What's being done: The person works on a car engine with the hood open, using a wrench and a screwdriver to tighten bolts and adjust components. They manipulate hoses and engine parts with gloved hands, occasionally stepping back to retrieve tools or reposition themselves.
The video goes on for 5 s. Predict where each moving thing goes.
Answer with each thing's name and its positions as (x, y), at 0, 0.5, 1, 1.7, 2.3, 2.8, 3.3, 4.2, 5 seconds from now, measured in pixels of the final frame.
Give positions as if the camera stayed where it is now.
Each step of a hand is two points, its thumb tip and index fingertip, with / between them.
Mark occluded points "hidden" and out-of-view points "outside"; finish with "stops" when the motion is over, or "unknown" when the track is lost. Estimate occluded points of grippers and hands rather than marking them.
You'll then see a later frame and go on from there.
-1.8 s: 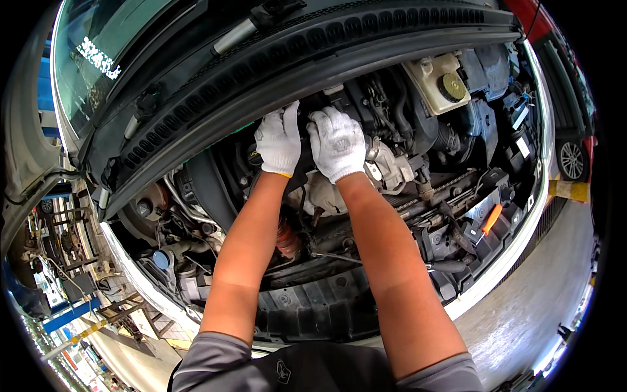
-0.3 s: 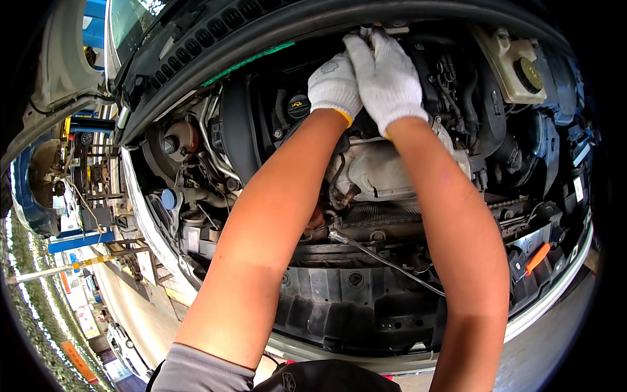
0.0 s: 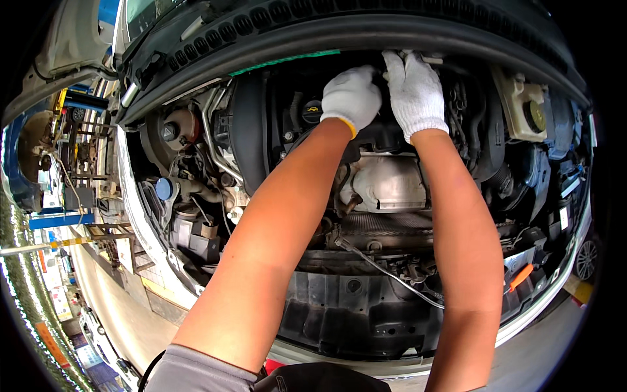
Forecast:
left hand: (372, 83)/(370, 74) (364, 84)/(363, 84) (353, 79)/(352, 83) (353, 80)/(352, 85) (354, 82)/(352, 85) (351, 91)/(348, 102) (352, 89)/(343, 98) (353, 85)/(348, 91) (366, 75)/(359, 66)
right hand: (390, 53)/(395, 57) (386, 68)/(394, 68) (384, 64)/(392, 57) (380, 60)/(384, 56) (380, 66)/(386, 63) (383, 71)/(387, 69) (386, 69)/(392, 66) (378, 65)/(385, 64) (393, 70)/(378, 54)

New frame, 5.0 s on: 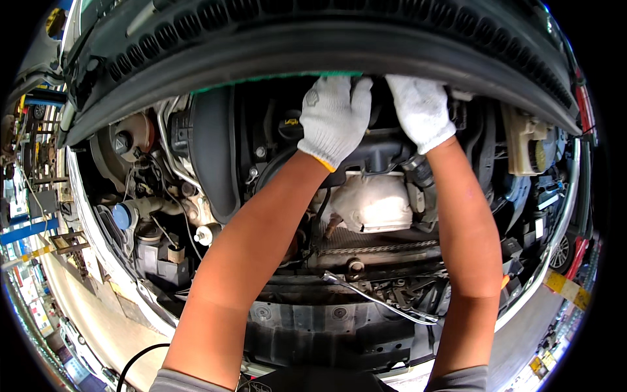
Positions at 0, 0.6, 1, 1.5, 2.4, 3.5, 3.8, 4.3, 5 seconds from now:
left hand: (362, 82)/(353, 70) (356, 70)/(392, 52) (367, 75)/(361, 72) (352, 107)/(341, 96) (348, 114)/(338, 107) (357, 111)/(347, 105) (354, 114)/(345, 108) (354, 113)/(344, 105) (351, 111)/(343, 101)
right hand: (392, 79)/(377, 58) (370, 68)/(371, 63) (372, 66)/(380, 57) (365, 77)/(375, 61) (372, 88)/(376, 75) (388, 91)/(386, 83) (385, 87)/(387, 75) (395, 93)/(396, 84) (384, 96)/(385, 82)

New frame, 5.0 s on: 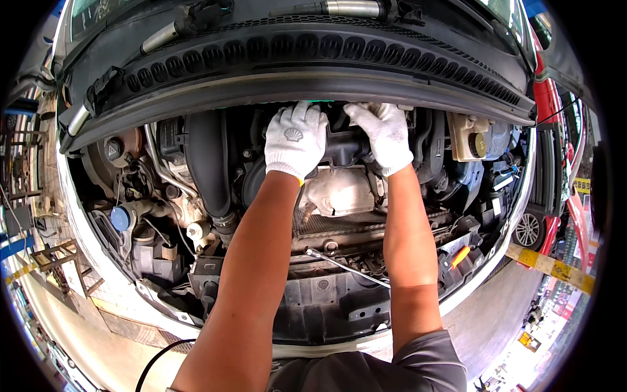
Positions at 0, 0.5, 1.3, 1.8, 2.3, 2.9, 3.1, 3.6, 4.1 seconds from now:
long chrome socket extension wrench: hidden hidden (359, 152) (371, 126) (375, 117) (375, 116) (381, 118) (374, 128) hidden
left hand: (321, 119)/(314, 110) (324, 118)/(316, 111) (336, 136)/(343, 127) (343, 95)/(332, 86) (337, 95)/(333, 83) (310, 90)/(315, 80) (336, 131)/(348, 116) (339, 142)/(339, 133) (333, 147)/(338, 135)
right hand: (348, 107)/(349, 96) (354, 98)/(352, 101) (396, 171)/(371, 177) (356, 140)/(363, 139) (345, 127)/(353, 129) (342, 127)/(350, 128) (350, 130)/(357, 130) (391, 146)/(387, 145) (357, 111)/(358, 109)

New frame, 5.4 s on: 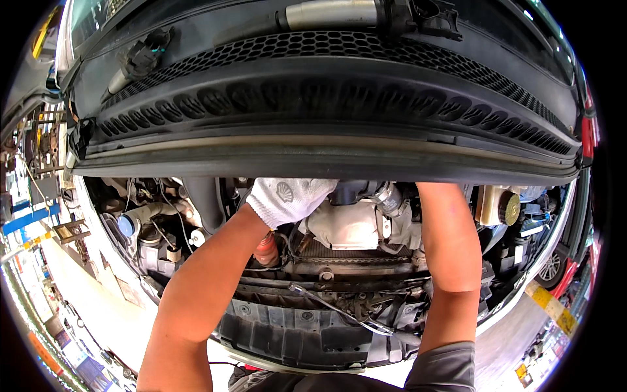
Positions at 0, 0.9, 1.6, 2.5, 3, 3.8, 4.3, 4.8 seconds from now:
left hand: (326, 184)/(337, 170) (332, 179)/(337, 165) (331, 181)/(335, 169) (329, 187)/(340, 168) (329, 178)/(338, 169) (334, 176)/(340, 164) (338, 177)/(346, 161) (353, 182)/(352, 154)
right hand: (371, 121)/(374, 108) (362, 123)/(366, 108) (352, 111)/(358, 88) (356, 121)/(358, 103) (356, 117)/(355, 104) (378, 132)/(377, 113) (377, 132)/(370, 116) (390, 175)/(392, 157)

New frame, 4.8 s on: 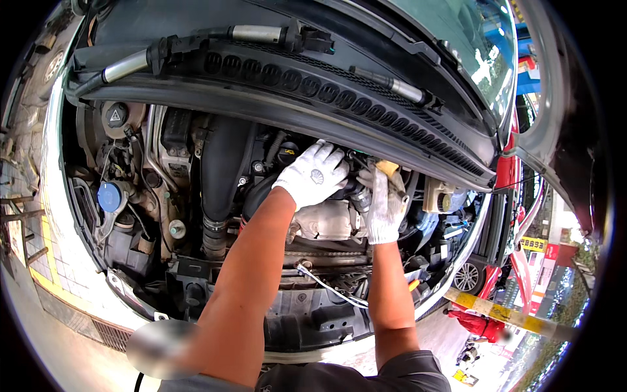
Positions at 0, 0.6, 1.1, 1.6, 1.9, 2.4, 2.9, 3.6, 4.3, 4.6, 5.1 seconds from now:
flexible metal pickup tool with orange handle: (361, 306) (361, 306) (361, 306) (361, 306) (361, 306) (361, 306) (361, 306) (361, 306) (346, 289) (365, 309) (395, 300)
long chrome socket extension wrench: (381, 172) (350, 330) outside outside outside (296, 347) (271, 287) (287, 307) stops
left hand: (343, 182)/(342, 163) (322, 328)/(328, 308) outside/(300, 390) outside outside (205, 381)/(207, 369) (219, 381)/(212, 368) (310, 301)/(316, 286) (313, 276)/(316, 268) (316, 297)/(317, 291) (347, 270)/(355, 254)
right hand: (380, 175)/(377, 166) (392, 332)/(375, 327) outside/(328, 382) (349, 367)/(352, 356) (344, 385)/(325, 379) (423, 342)/(419, 322) (268, 291)/(263, 279) (373, 299)/(373, 284) (361, 316)/(368, 303) (377, 329)/(391, 314) (406, 333)/(408, 318)

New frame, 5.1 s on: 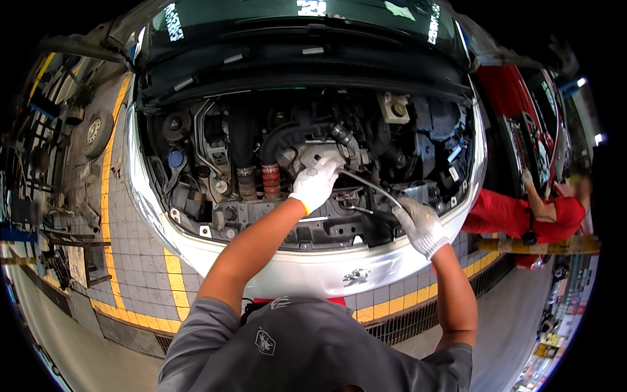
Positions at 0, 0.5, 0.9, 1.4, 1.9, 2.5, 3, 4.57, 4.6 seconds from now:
flexible metal pickup tool with orange handle: (389, 197) (385, 133) (367, 115) (351, 105) (371, 107) (360, 106) (355, 105) (304, 127) (304, 125)
left hand: (334, 175)/(338, 163) (309, 117)/(315, 104) (308, 131)/(315, 122) (314, 135)/(320, 127) (314, 136)/(322, 127) (325, 132)/(324, 131) (327, 128)/(325, 128) (302, 113)/(300, 110) (304, 113)/(301, 110)
right hand: (397, 210)/(399, 202) (387, 138)/(388, 137) (358, 113)/(361, 119) (338, 102)/(340, 106) (362, 101)/(354, 108) (347, 100)/(342, 107) (345, 95)/(337, 102) (318, 140)/(305, 128) (316, 139)/(305, 127)

